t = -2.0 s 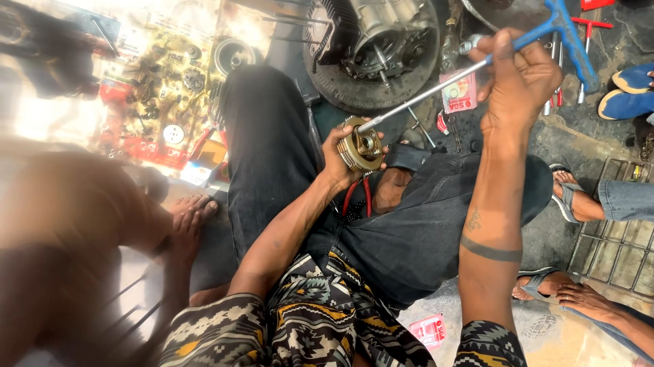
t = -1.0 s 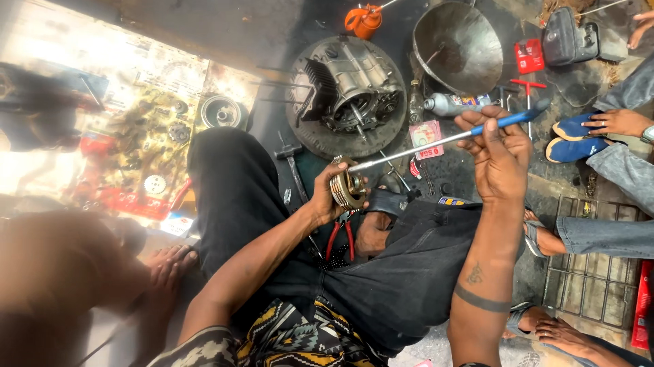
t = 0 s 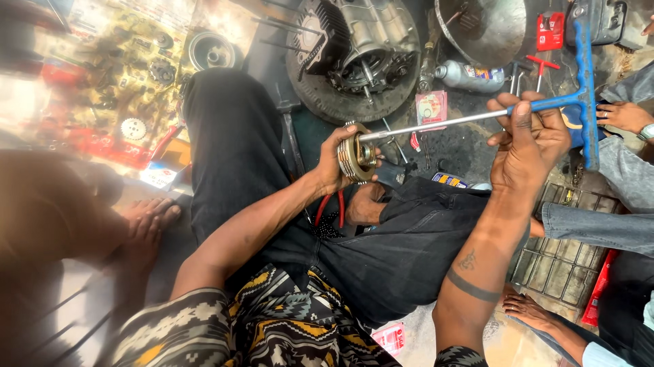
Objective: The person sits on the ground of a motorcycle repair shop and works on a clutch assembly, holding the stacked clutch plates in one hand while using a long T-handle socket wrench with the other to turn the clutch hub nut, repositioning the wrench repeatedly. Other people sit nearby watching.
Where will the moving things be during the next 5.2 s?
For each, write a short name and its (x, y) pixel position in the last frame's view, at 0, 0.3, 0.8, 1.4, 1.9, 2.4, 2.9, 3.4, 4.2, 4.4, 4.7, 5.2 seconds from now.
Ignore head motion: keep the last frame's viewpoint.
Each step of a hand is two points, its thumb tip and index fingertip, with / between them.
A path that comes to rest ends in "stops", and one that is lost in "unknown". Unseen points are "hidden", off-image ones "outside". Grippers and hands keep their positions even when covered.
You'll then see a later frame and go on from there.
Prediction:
stacked metal clutch plate assembly: (357, 154) (360, 158) (347, 158) (353, 156) (357, 155) (358, 154) (344, 160) (338, 145) (347, 143) (347, 147) (342, 147) (342, 130)
blue T-handle socket wrench: (484, 115) (455, 117) (410, 151) (410, 151) (413, 145) (452, 133) (572, 117) (478, 112) (463, 103) (467, 110) (464, 121) (457, 122)
left hand: (351, 127)/(371, 134) (355, 136)/(380, 140) (344, 138)/(359, 139) (354, 135)/(364, 141) (362, 135)/(368, 140) (363, 133)/(369, 142) (346, 138)/(356, 144) (339, 125)/(348, 127) (341, 121)/(359, 124) (343, 125)/(360, 130) (347, 134)/(353, 124) (350, 133)/(349, 99)
right hand: (523, 102)/(526, 97) (539, 95)/(525, 111) (398, 129)/(393, 137) (408, 154)/(406, 156) (418, 136)/(410, 145) (462, 125)/(461, 125) (575, 106)/(579, 102) (520, 98)/(505, 100) (523, 86)/(531, 59) (559, 100)/(567, 71) (548, 92)/(540, 98) (531, 98)/(554, 81)

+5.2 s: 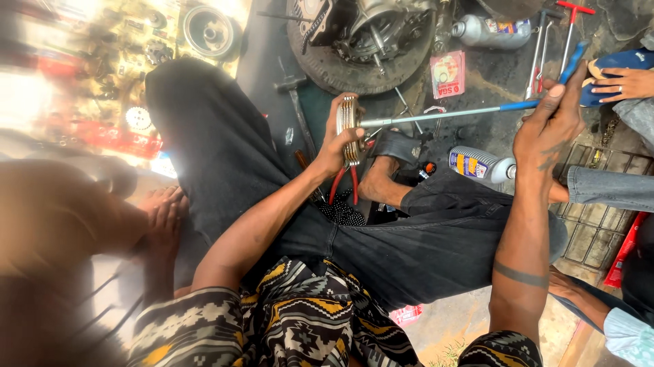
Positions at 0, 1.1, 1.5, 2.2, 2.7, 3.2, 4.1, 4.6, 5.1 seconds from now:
stacked metal clutch plate assembly: (349, 131) (358, 149) (358, 146) (358, 144) (349, 144) (353, 150) (354, 146) (357, 145) (357, 139)
blue T-handle socket wrench: (473, 111) (479, 196) (473, 189) (478, 190) (475, 189) (468, 196) (472, 189) (483, 185) (477, 178)
left hand: (358, 135)/(354, 94) (361, 154)/(381, 119) (364, 146)/(379, 121) (359, 141)/(376, 119) (352, 147)/(371, 115) (357, 159)/(375, 119) (356, 156)/(373, 114) (358, 156)/(373, 116) (353, 135)/(379, 116)
right hand: (560, 85)/(586, 62) (563, 245)/(574, 217) (563, 243)/(609, 212) (555, 254)/(578, 223) (567, 225)/(557, 227) (549, 211)/(532, 212) (581, 212)/(579, 203) (606, 205)/(590, 207) (606, 208)/(569, 208)

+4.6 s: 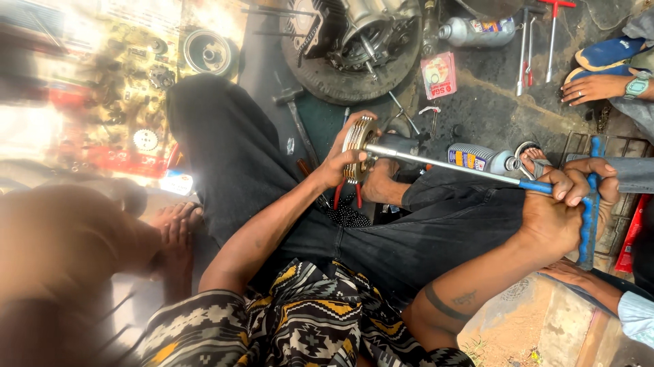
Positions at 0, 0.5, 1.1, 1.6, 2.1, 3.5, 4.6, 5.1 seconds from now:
stacked metal clutch plate assembly: (359, 149) (358, 143) (358, 145) (358, 144) (354, 141) (322, 129) (292, 77) (327, 71)
blue T-handle socket wrench: (488, 175) (482, 169) (480, 181) (642, 179) outside outside (484, 85) (480, 103)
left hand: (361, 159)/(372, 119) (353, 140)/(377, 119) (357, 140)/(371, 116) (356, 137)/(373, 115) (350, 134)/(368, 115) (331, 121)/(334, 97) (272, 78)/(292, 60) (332, 67)/(340, 40)
right hand: (617, 181)/(600, 185) (617, 184)/(578, 188) (581, 208)/(524, 178) outside/(650, 219) (646, 230)/outside outside (526, 125)/(545, 99) (521, 124)/(534, 111)

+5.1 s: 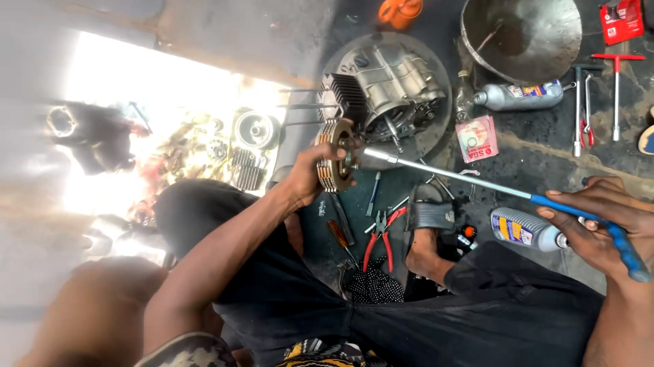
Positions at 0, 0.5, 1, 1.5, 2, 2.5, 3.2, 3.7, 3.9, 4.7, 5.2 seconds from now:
stacked metal clutch plate assembly: (335, 155) (341, 159) (353, 159) (377, 162) (376, 155) (381, 156) (387, 156) (394, 158) (394, 159) (367, 170) (371, 171)
blue T-handle socket wrench: (493, 186) (488, 200) (497, 195) (547, 132) (538, 135) (549, 133) (561, 134) (575, 142) (573, 136) (543, 132) (550, 142)
left hand: (336, 155)/(351, 126) (349, 166)/(360, 126) (360, 162)/(372, 133) (377, 151)/(393, 139) (376, 144)/(389, 133) (384, 145)/(397, 140) (391, 147)/(402, 136) (392, 151)/(412, 126) (392, 153)/(414, 128) (357, 154)/(382, 142) (362, 157)/(386, 145)
right hand: (540, 211)/(553, 200) (536, 222)/(546, 202) (607, 188)/(560, 185) (638, 113)/(633, 95) (629, 99)/(614, 97) (614, 111)/(613, 108) (628, 117)/(625, 108) outside/(653, 113) (648, 129)/(651, 116) (617, 123)/(620, 113) (633, 134)/(634, 120)

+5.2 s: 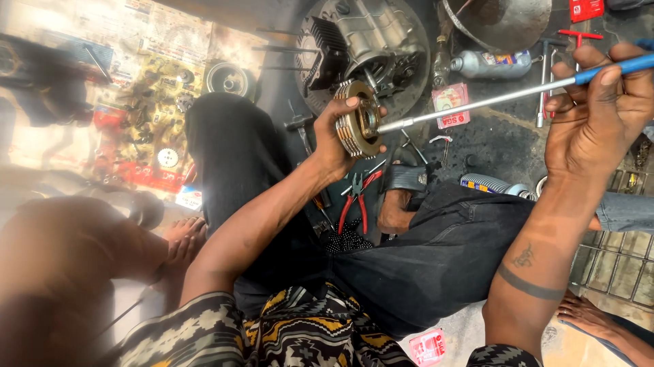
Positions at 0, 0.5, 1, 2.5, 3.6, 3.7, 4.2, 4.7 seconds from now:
stacked metal clutch plate assembly: (358, 119) (358, 120) (359, 119) (359, 131) (357, 132) (358, 133) (363, 137) (358, 135)
blue T-handle socket wrench: (528, 91) (526, 89) (523, 90) (519, 98) (523, 99) (523, 97) (526, 110) (523, 114)
left hand: (350, 100)/(373, 94) (349, 102)/(374, 94) (348, 100)/(373, 96) (348, 110)/(373, 105) (350, 110)/(375, 107) (351, 110)/(375, 107) (354, 114)/(382, 114) (348, 112)/(380, 113)
right hand: (603, 77)/(605, 65) (597, 77)/(603, 63) (572, 82)/(586, 57) (602, 84)/(597, 68) (609, 78)/(597, 70) (602, 80)/(596, 69) (606, 88)/(611, 82) (648, 106)/(626, 85)

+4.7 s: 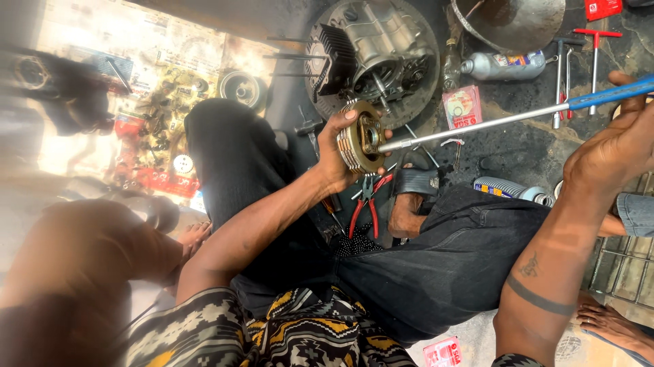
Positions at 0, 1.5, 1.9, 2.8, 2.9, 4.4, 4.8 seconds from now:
blue T-handle socket wrench: (529, 114) (524, 161) (540, 154) (529, 124) (529, 123) (513, 139) (521, 143)
left hand: (350, 115)/(383, 115) (350, 127)/(376, 104) (362, 122)/(391, 121) (353, 119)/(381, 117) (354, 119)/(380, 118) (366, 140)/(370, 91) (373, 157)/(367, 88)
right hand: outside/(637, 83) (647, 134)/(602, 145) outside outside/(647, 94) outside/(646, 88) (645, 124)/(605, 126) outside/(614, 144)

